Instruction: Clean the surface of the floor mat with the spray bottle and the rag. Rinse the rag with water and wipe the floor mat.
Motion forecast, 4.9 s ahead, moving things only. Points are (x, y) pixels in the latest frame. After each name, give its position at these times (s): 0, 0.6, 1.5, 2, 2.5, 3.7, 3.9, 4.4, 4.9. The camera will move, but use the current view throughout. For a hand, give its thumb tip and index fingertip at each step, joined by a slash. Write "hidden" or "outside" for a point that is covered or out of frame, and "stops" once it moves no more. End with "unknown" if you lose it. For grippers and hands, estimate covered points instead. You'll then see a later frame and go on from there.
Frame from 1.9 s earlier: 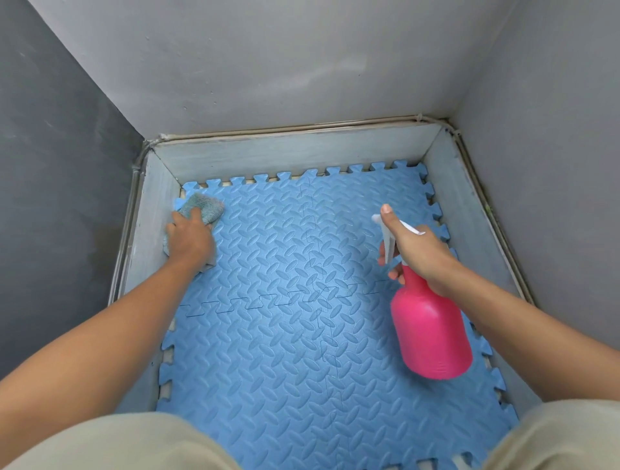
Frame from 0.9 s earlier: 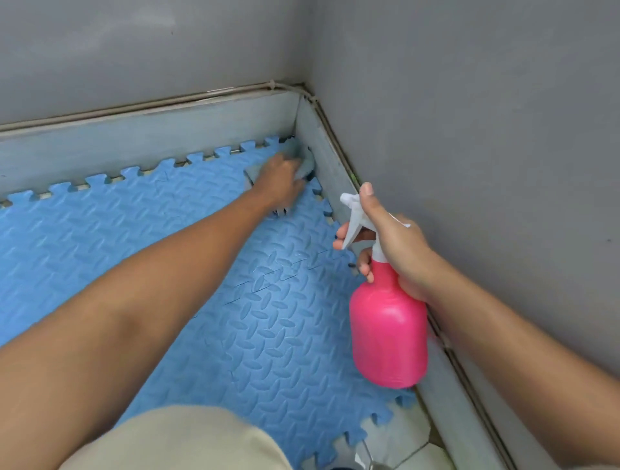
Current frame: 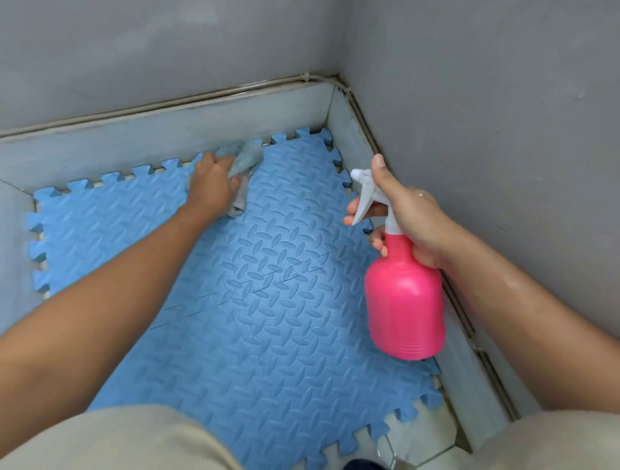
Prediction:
pink spray bottle: (404, 295) (317, 259) outside outside outside stops
grey-green rag: (233, 171) (97, 249) (168, 297) (168, 297) (168, 297) (169, 318) (112, 317) outside outside
left hand: (237, 177)/(232, 162) (101, 259)/(84, 246) outside outside outside unknown
right hand: (371, 154)/(345, 183) (250, 102)/(235, 140) outside outside outside (158, 321)/(183, 297) (79, 310)/(105, 307) unknown

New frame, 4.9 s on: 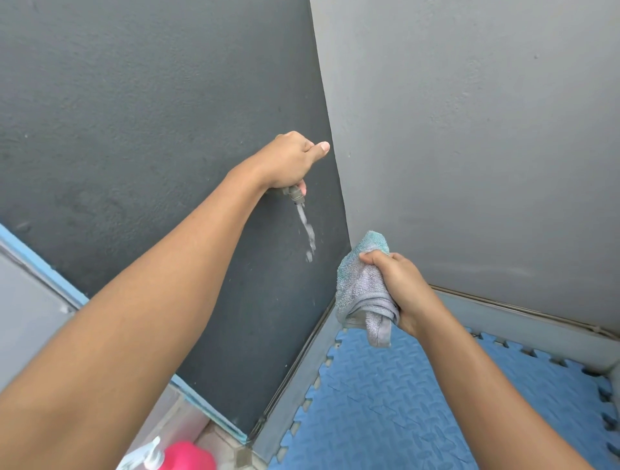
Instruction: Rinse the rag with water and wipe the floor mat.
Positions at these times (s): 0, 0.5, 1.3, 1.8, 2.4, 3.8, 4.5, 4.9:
grey-green rag: (366, 291) (371, 288) (372, 290) (378, 311) (399, 361) (419, 408) (496, 423) (373, 392)
left hand: (326, 144)/(302, 156) (328, 143)/(304, 161) (326, 142)/(318, 171) (314, 144)/(312, 134) (325, 420)/(316, 400) (325, 418)/(323, 394) stops
right hand: (358, 257)/(363, 261) (362, 256)/(366, 260) (362, 259)/(366, 263) (371, 285)/(374, 291) (407, 378)/(400, 347) (415, 426)/(420, 397) (491, 426)/(505, 405) (366, 408)/(368, 385)

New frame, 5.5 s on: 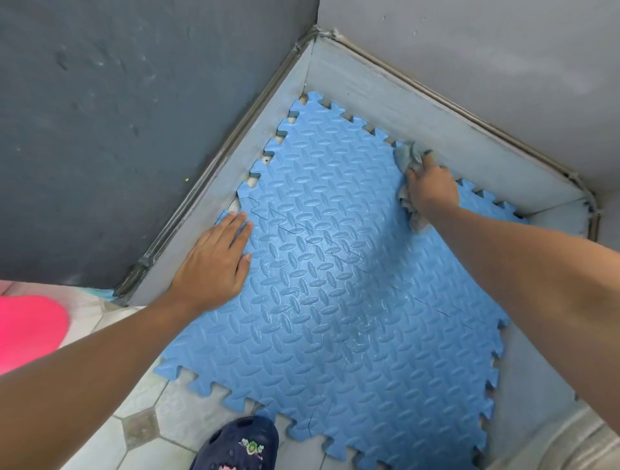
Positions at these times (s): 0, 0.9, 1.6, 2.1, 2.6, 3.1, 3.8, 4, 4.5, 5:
grey-green rag: (411, 177) (394, 204) (361, 198) (348, 192) (208, 318) (235, 257) (358, 269) (355, 403) (395, 325) (470, 354)
left hand: (246, 253)/(245, 224) (247, 253)/(246, 226) (246, 254)/(246, 226) (215, 311)/(209, 286) (168, 349)/(167, 333) (156, 333)/(158, 334) (304, 253)/(301, 223) (324, 242)/(324, 208) (329, 244)/(324, 209) (330, 245)/(325, 209)
right hand: (413, 170)/(425, 162) (400, 219)/(398, 197) (352, 219)/(355, 199) (351, 198)/(352, 180) (231, 355)/(214, 330) (238, 290)/(226, 260) (362, 303)/(349, 278) (390, 436)/(364, 410) (388, 346)/(385, 319) (460, 366)/(469, 347)

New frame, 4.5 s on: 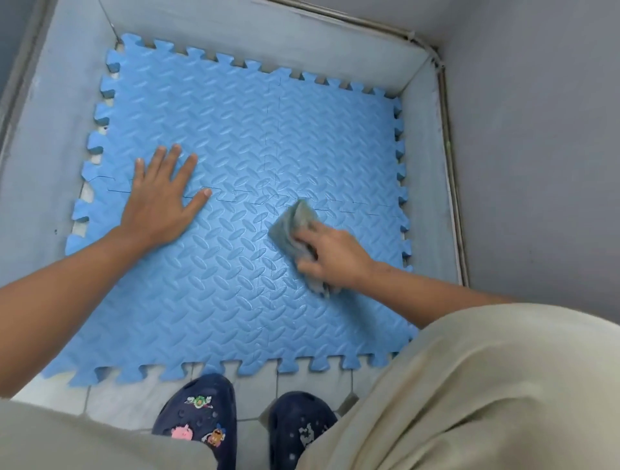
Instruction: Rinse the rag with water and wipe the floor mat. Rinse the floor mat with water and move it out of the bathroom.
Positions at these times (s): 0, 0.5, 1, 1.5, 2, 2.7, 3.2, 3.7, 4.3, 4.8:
grey-green rag: (300, 240) (378, 238) (367, 201) (245, 201) (304, 95) (327, 107) (142, 247) outside outside outside
left hand: (207, 191)/(191, 159) (207, 191)/(191, 157) (209, 191)/(193, 156) (162, 150)/(138, 118) (157, 151)/(132, 118) (157, 153)/(133, 120) (115, 263)/(121, 237) outside/(1, 356) outside (7, 383)/(7, 384)
right hand: (300, 261)/(292, 239) (371, 251)/(376, 232) (370, 203)/(371, 183) (266, 219)/(248, 202) (298, 107)/(300, 97) (331, 115)/(332, 97) (172, 269)/(160, 248) (4, 383)/outside (26, 372)/(18, 387) (63, 330)/(41, 361)

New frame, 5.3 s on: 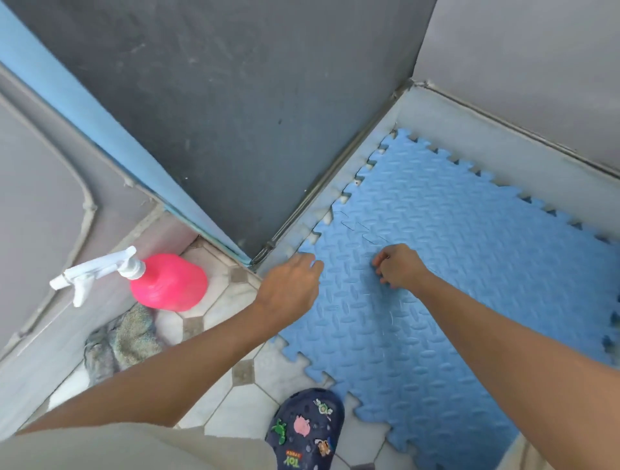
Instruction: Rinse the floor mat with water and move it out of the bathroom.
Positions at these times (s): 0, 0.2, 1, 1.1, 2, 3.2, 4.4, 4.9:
blue foam floor mat: (450, 281) (450, 281) (450, 281) (437, 294) (419, 225) (418, 202) (405, 195) (399, 196)
left hand: (314, 282)/(312, 271) (348, 255)/(329, 226) (357, 241)/(321, 214) (360, 234)/(322, 201) (382, 27)/(322, 17) outside outside outside
right hand: (392, 265)/(376, 269) (406, 278)/(391, 279) (412, 251)/(416, 248) (416, 243)/(424, 239) (486, 111)/(486, 108) unknown

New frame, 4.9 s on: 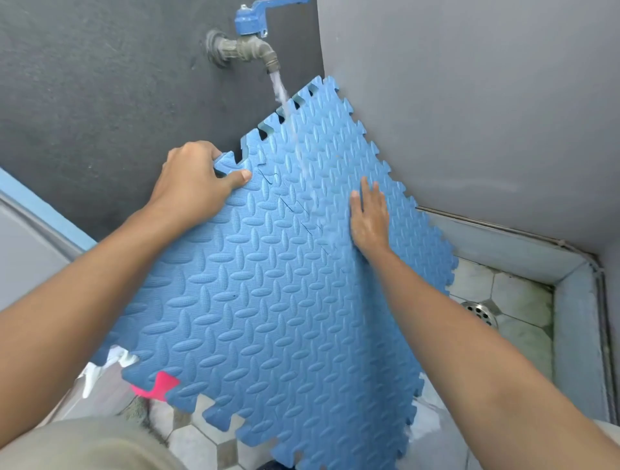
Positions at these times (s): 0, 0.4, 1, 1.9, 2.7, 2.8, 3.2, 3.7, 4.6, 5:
blue tap handle: (263, 9) (263, 9) (263, 9) (263, 9) (263, 9) (263, 9) (263, 9) outside (222, 9) hidden
left hand: (251, 168)/(224, 177) (251, 167)/(224, 177) (250, 170)/(223, 178) (252, 171)/(221, 180) (250, 167)/(220, 175) (251, 169)/(221, 177) (250, 167)/(225, 172) (250, 166)/(225, 164) (252, 171)/(224, 174) (257, 174)/(235, 175)
right hand: (354, 195)/(364, 181) (348, 218)/(368, 207) (321, 216)/(337, 193) (313, 258)/(323, 225) (337, 221)/(351, 201) (290, 221)/(302, 187) (333, 134)/(334, 128) (257, 3)/(270, 2) (237, 2)/(251, 29) unknown

